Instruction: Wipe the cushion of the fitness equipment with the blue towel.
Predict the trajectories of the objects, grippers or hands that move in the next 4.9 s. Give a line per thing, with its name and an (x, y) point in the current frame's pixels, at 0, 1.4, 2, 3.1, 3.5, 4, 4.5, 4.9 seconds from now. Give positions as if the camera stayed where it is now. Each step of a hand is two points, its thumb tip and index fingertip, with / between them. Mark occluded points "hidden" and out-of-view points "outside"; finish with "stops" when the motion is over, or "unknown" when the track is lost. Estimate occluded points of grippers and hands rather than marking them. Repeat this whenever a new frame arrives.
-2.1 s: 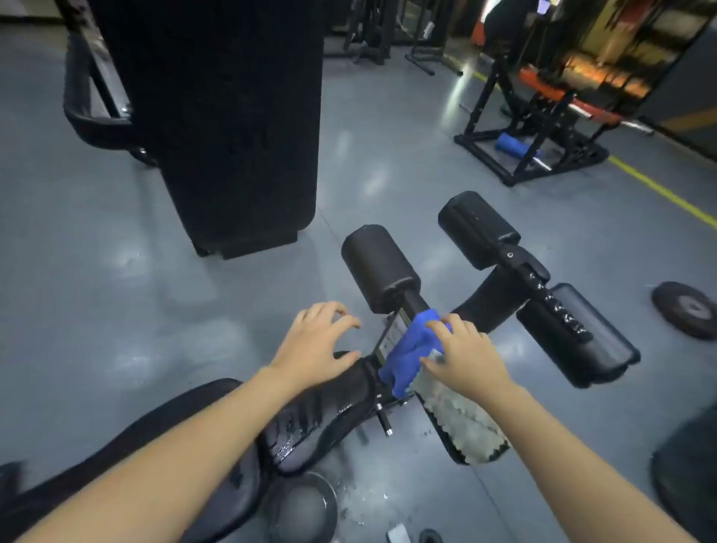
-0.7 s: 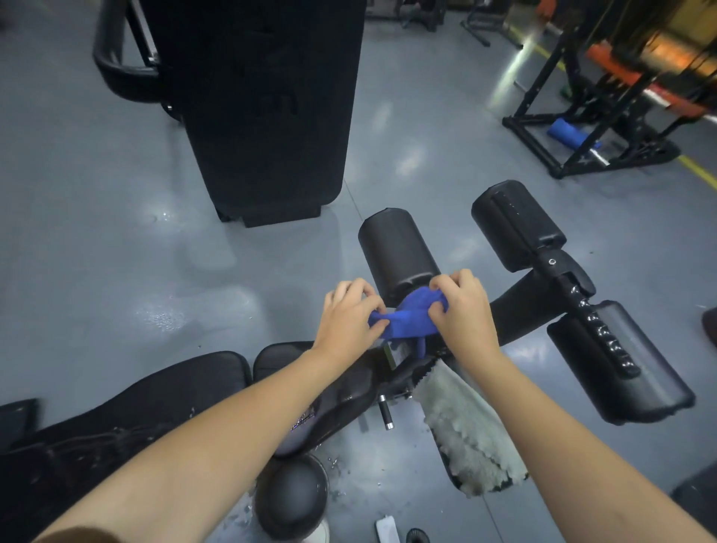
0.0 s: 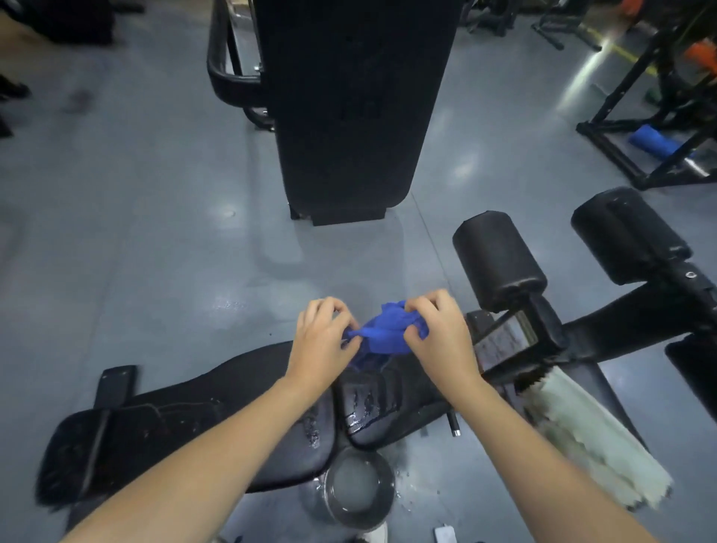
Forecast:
blue towel: (387, 331) (353, 414) (355, 415) (355, 402) (349, 383) (356, 435) (411, 414) (413, 417)
left hand: (352, 341)/(350, 335) (344, 411)/(338, 407) (309, 443)/(307, 426) (328, 471)/(330, 449) stops
right hand: (420, 330)/(407, 313) (345, 416)/(359, 394) (330, 424)/(353, 398) (338, 408)/(354, 383) (334, 388)/(345, 368) (348, 446)/(358, 418) (406, 419)/(419, 401) (402, 423)/(417, 404)

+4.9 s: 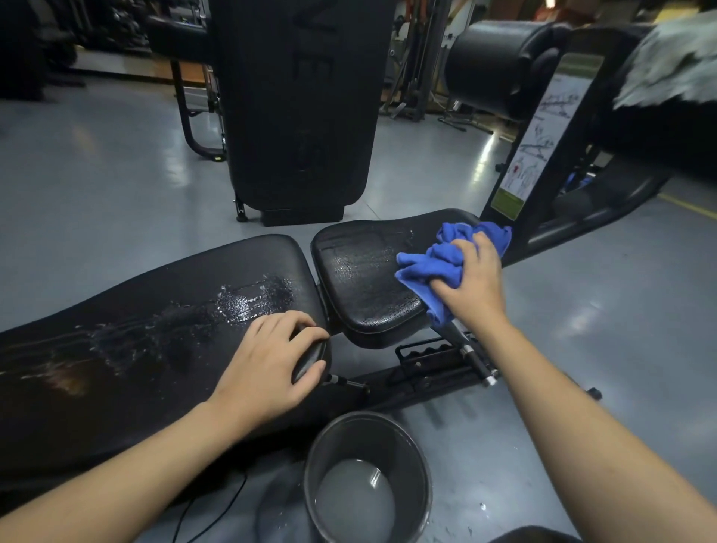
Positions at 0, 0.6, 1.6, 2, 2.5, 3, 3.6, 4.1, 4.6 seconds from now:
blue towel: (448, 269) (374, 311) (368, 246) (367, 291) (376, 267) (339, 254) (442, 252) (397, 291) (341, 249)
left hand: (320, 364)/(321, 339) (320, 365)/(320, 340) (326, 337)/(319, 323) stops
right hand: (434, 278)/(448, 251) (370, 323)/(380, 286) (353, 244)/(367, 219) (364, 301)/(364, 267) (365, 264)/(375, 238) (327, 260)/(328, 236) (439, 254)/(443, 228) (383, 296)/(399, 270) (312, 249)/(334, 227)

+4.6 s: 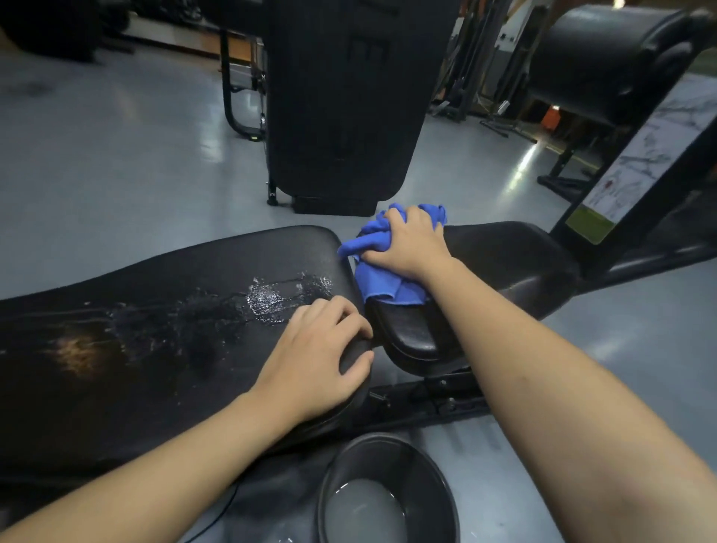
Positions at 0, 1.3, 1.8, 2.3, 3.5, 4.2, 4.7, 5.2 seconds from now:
blue towel: (392, 254) (403, 321) (463, 326) (525, 295) (525, 253) (373, 235) (395, 267) (417, 324)
left hand: (369, 354)/(363, 338) (370, 360)/(359, 347) (370, 358)/(361, 347) (370, 358)/(362, 349) (371, 359)/(364, 348) (369, 358)/(364, 346) (370, 358)/(361, 346) (350, 345)/(339, 326)
right hand: (361, 250)/(386, 227) (390, 354)/(398, 308) (462, 346)/(464, 309) (519, 339)/(518, 276) (506, 253)/(523, 217) (347, 236)/(361, 218) (377, 274)/(384, 246) (399, 326)/(405, 308)

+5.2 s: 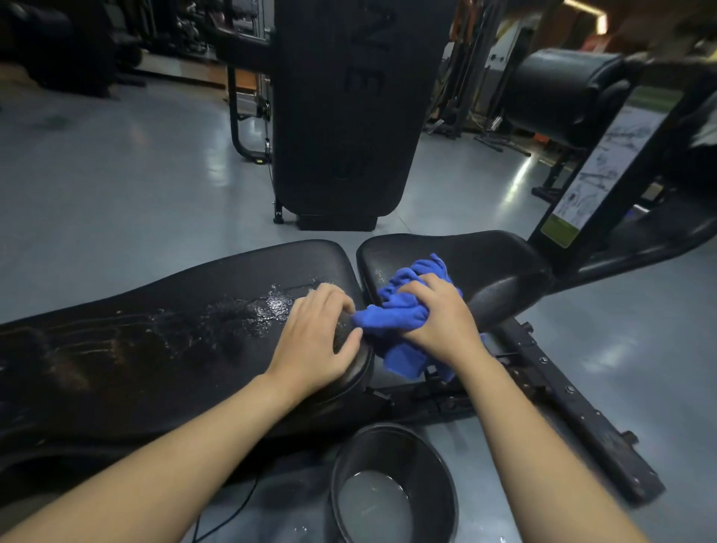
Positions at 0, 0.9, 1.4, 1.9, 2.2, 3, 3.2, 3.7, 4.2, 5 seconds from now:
blue towel: (411, 317) (323, 343) (320, 379) (333, 370) (332, 350) (324, 277) (322, 296) (300, 369) (283, 313) (259, 292)
left hand: (355, 332)/(347, 317) (254, 270)/(261, 273) (340, 349)/(333, 323) (368, 386)/(358, 320) (356, 336)/(352, 298) (337, 267)/(335, 247) (328, 294)/(331, 274) (311, 412)/(307, 345) (300, 315)/(292, 280) (271, 300)/(267, 274)
right hand: (396, 319)/(401, 304) (321, 338)/(316, 308) (321, 411)/(313, 306) (377, 383)/(371, 297) (375, 376)/(368, 295) (367, 372)/(370, 290) (365, 375)/(368, 294) (364, 375)/(363, 291) (349, 339)/(352, 295) (307, 324)/(315, 296)

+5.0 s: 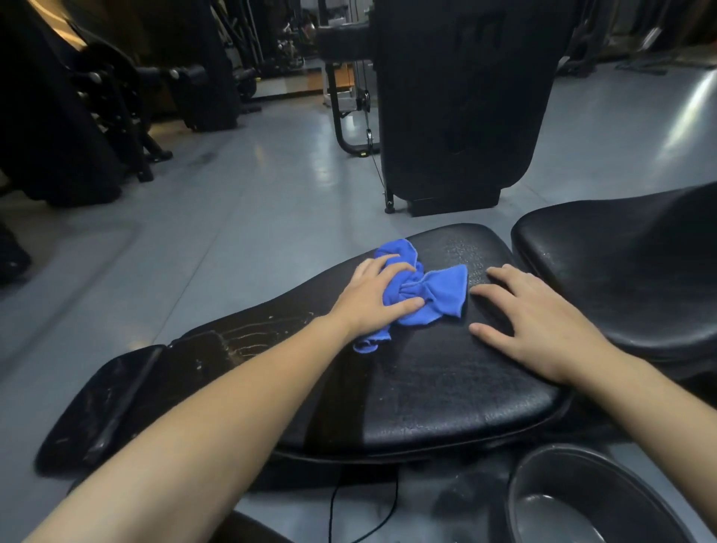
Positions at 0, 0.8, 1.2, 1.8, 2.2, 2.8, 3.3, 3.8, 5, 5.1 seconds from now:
blue towel: (403, 291) (380, 348) (361, 286) (340, 355) (326, 405) (324, 314) (321, 316) (302, 396) (246, 399) (244, 402)
left hand: (419, 300)/(409, 270) (392, 357)/(389, 312) (369, 282)/(364, 258) (348, 364)/(343, 328) (334, 409)/(329, 371) (337, 304)/(332, 282) (339, 310)/(332, 288) (316, 400)/(311, 366) (250, 405)/(246, 376) (249, 404)/(244, 377)
right hand: (473, 329)/(473, 293) (466, 336)/(463, 290) (460, 334)/(468, 297) (459, 335)/(464, 295) (378, 357)/(381, 315) (359, 349)/(368, 311) stops

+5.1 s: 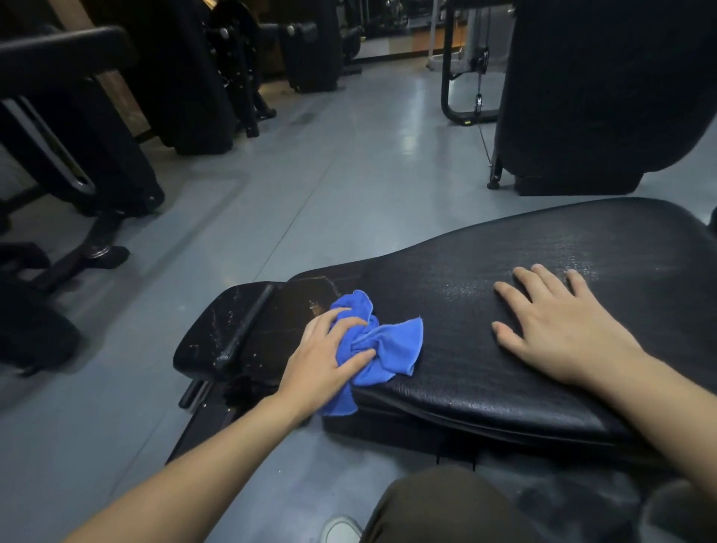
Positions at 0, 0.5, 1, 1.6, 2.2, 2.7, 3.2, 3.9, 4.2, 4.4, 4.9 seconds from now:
blue towel: (363, 347) (363, 296) (352, 281) (321, 336) (315, 287) (279, 329) (277, 341) (301, 298) (297, 329) (290, 343) (224, 342)
left hand: (369, 350)/(364, 324) (371, 291)/(364, 271) (359, 275)/(351, 260) (328, 335)/(325, 313) (321, 279)/(316, 265) (290, 329)/(285, 312) (285, 339)/(283, 320) (307, 292)/(300, 279) (309, 329)/(303, 311) (294, 346)/(291, 330) (231, 339)/(226, 331)
right hand: (498, 322)/(505, 283) (484, 326)/(487, 277) (428, 319)/(434, 276) (413, 325)/(414, 285) (375, 324)/(376, 286) (373, 326)/(374, 286) (372, 322)/(373, 286) (371, 322)/(372, 286) (369, 321)/(371, 287) (369, 321)/(372, 286) (357, 318)/(361, 286)

